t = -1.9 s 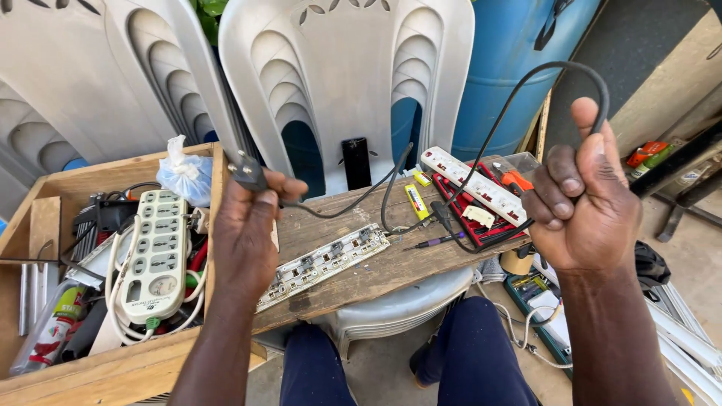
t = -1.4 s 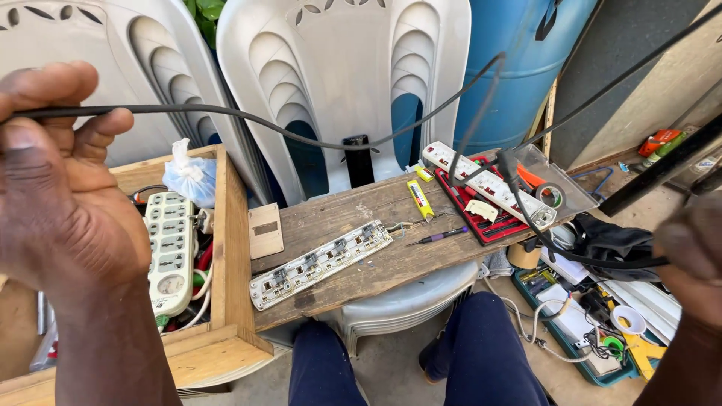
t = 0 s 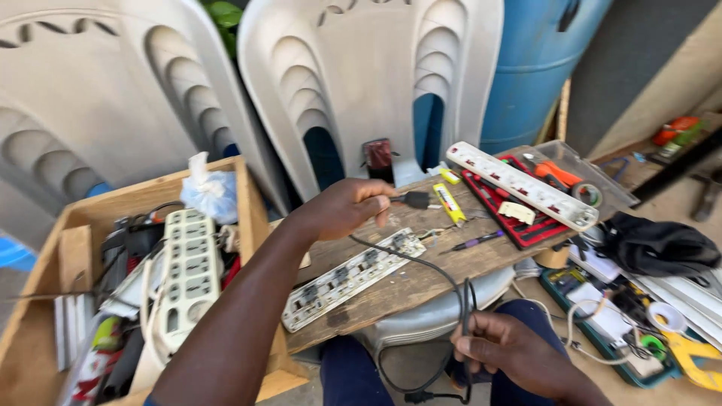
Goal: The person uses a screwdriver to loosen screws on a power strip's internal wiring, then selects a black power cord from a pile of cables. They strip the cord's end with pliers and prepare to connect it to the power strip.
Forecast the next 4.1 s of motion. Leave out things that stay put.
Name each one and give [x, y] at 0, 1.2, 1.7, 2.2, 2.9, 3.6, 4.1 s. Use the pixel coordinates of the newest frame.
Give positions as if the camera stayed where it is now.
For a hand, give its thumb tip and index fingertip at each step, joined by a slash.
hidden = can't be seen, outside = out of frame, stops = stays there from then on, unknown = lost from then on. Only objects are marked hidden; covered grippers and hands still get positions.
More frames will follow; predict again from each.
black power cord: [434, 268] [453, 272] [456, 272] [459, 266] [452, 257] [452, 249] [448, 253]
orange-handled cutting pliers: [555, 174] [555, 174] [555, 174] [555, 174] [553, 172] [580, 131] [513, 212]
left hand: [386, 195]/[401, 195] [387, 205]/[396, 206] [384, 199]/[390, 199] [383, 193]/[386, 194] [388, 187]/[395, 194] stops
right hand: [461, 337]/[458, 345] [498, 290]/[483, 289] [537, 305]/[536, 305] [560, 289]/[555, 288] [547, 186]/[560, 176] [582, 141]/[570, 141] [486, 231]/[488, 222]

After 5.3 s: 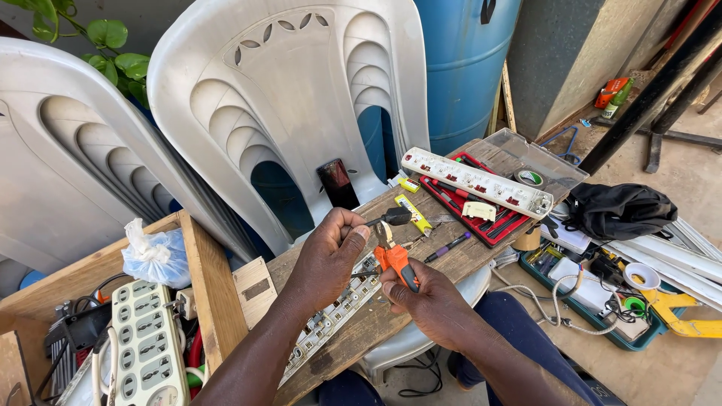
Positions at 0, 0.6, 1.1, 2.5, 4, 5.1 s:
black power cord: [365, 273] [366, 273] [368, 274] [367, 271] [344, 272] [345, 264]
orange-handled cutting pliers: [395, 259] [391, 257] [389, 255] [389, 246] [368, 270] [364, 274]
left hand: [365, 229]/[367, 231] [369, 231]/[374, 233] [368, 229]/[370, 232] [359, 225]/[367, 233] [348, 223]/[375, 234] [352, 224]/[369, 237]
right hand: [385, 284]/[379, 277] [383, 278]/[379, 272] [381, 277]/[392, 278] [385, 270]/[396, 223] [368, 285]/[371, 244] [361, 286]/[359, 246]

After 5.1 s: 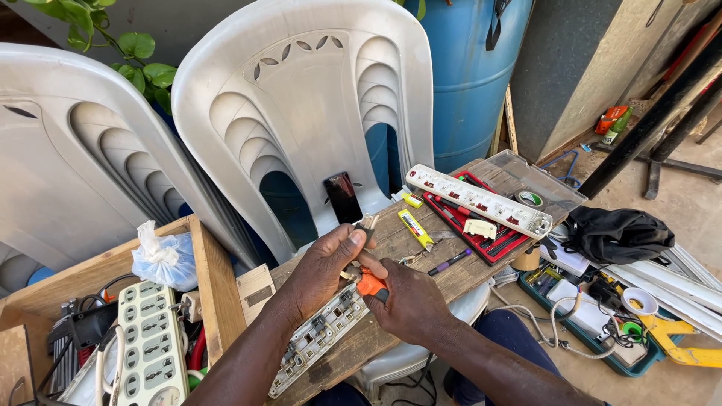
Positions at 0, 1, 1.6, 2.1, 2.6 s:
black power cord: [352, 274] [350, 277] [354, 281] [407, 286] [442, 302]
orange-handled cutting pliers: [370, 284] [376, 276] [379, 279] [431, 252] [557, 227]
left hand: [361, 235]/[376, 248] [353, 225]/[370, 245] [358, 226]/[378, 244] [374, 246]/[391, 251] [386, 265]/[402, 252]
right hand: [365, 297]/[364, 257] [381, 295]/[369, 248] [380, 289]/[384, 273] [404, 260]/[405, 241] [535, 226]/[531, 222]

